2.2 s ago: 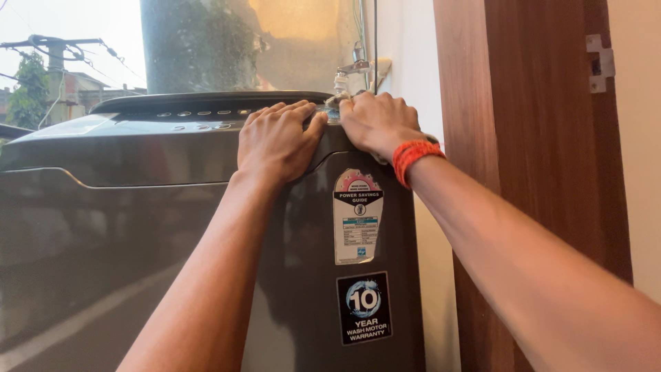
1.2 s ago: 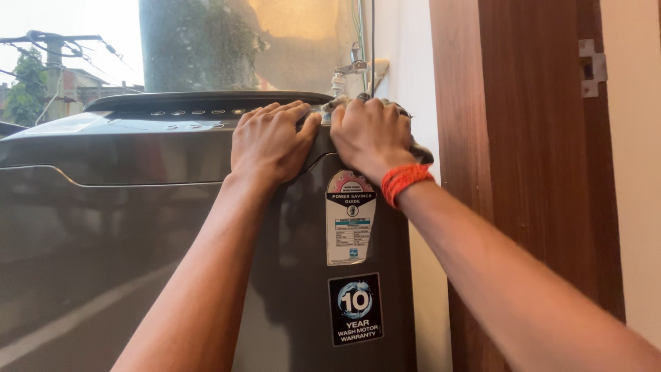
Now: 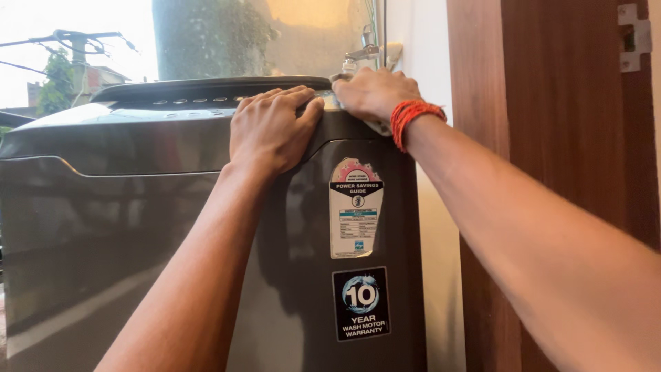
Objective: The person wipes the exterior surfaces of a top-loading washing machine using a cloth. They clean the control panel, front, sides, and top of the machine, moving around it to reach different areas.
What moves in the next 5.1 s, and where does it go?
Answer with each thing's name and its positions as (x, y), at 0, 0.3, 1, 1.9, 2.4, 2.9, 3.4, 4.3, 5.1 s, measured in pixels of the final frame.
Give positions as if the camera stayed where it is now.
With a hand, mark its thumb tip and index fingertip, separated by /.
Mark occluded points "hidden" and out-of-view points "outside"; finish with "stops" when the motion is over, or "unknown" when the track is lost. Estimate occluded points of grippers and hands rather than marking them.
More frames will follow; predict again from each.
grey patterned cloth: (374, 105) (374, 112) (388, 117) (397, 143) (398, 149) (397, 121) (358, 108) (333, 93) (337, 158)
left hand: (320, 101)/(310, 93) (320, 102)/(311, 96) (319, 98)/(306, 90) (317, 102)/(305, 95) (316, 101)/(305, 95) (311, 101)/(301, 93) (315, 106)/(303, 100) (316, 105)/(305, 100) (274, 159)/(297, 160)
right hand: (337, 82)/(361, 89) (338, 87)/(366, 100) (353, 129)/(367, 97) (372, 81)/(387, 109) (387, 90)/(398, 106) (387, 114)/(381, 123) (327, 93)/(340, 100) (326, 85)/(326, 91) (305, 148)/(313, 144)

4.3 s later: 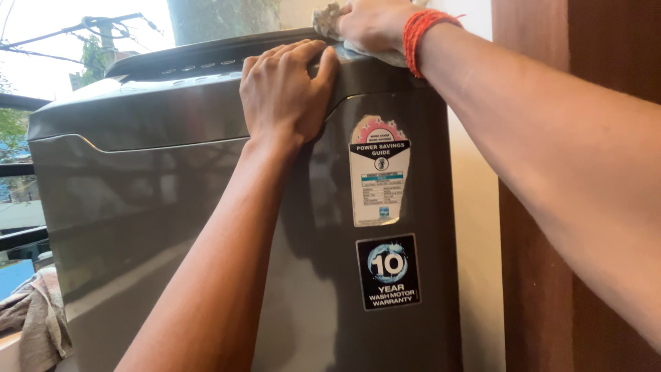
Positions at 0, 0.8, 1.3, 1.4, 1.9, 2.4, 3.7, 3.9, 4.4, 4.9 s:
grey patterned cloth: (356, 37) (364, 115) (371, 106) (377, 102) (377, 127) (379, 136) (366, 137) (370, 136) (375, 147) (384, 161)
left hand: (333, 51)/(322, 47) (294, 120)/(321, 120) (327, 127)/(318, 129) (328, 128)/(317, 129) (329, 138)/(319, 136) (329, 137)/(320, 135) (309, 192)/(299, 181) (319, 186)/(307, 179) (331, 185)/(322, 177) (338, 180)/(335, 173)
right hand: (347, 27)/(348, 35) (329, 106)/(339, 101) (344, 104)/(354, 112) (350, 101)/(354, 105) (349, 126)/(366, 122) (350, 135)/(372, 133) (346, 134)/(367, 133) (350, 134)/(370, 133) (360, 144)/(377, 148) (376, 156)/(389, 161)

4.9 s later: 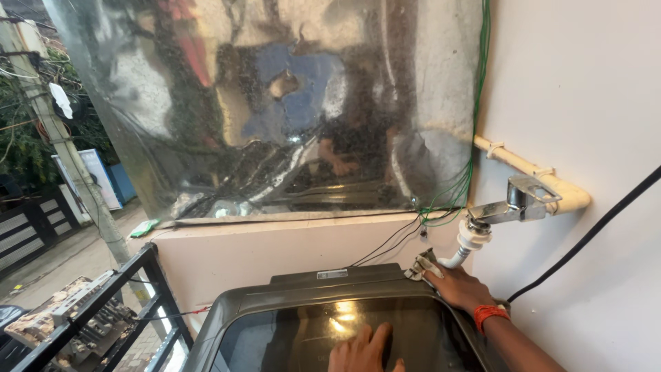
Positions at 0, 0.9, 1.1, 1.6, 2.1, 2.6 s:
grey patterned cloth: (434, 272) (432, 268) (432, 267) (438, 274) (443, 283) (398, 287)
left hand: (396, 365)/(382, 327) (391, 358)/(379, 327) (390, 353)/(380, 329) (385, 346)/(377, 325) (389, 343)/(381, 321) (297, 337)/(294, 319)
right hand: (425, 274)/(436, 261) (424, 269)/(434, 258) (425, 268)/(436, 259) (435, 280)/(439, 269) (424, 295)/(437, 274) (371, 294)/(382, 270)

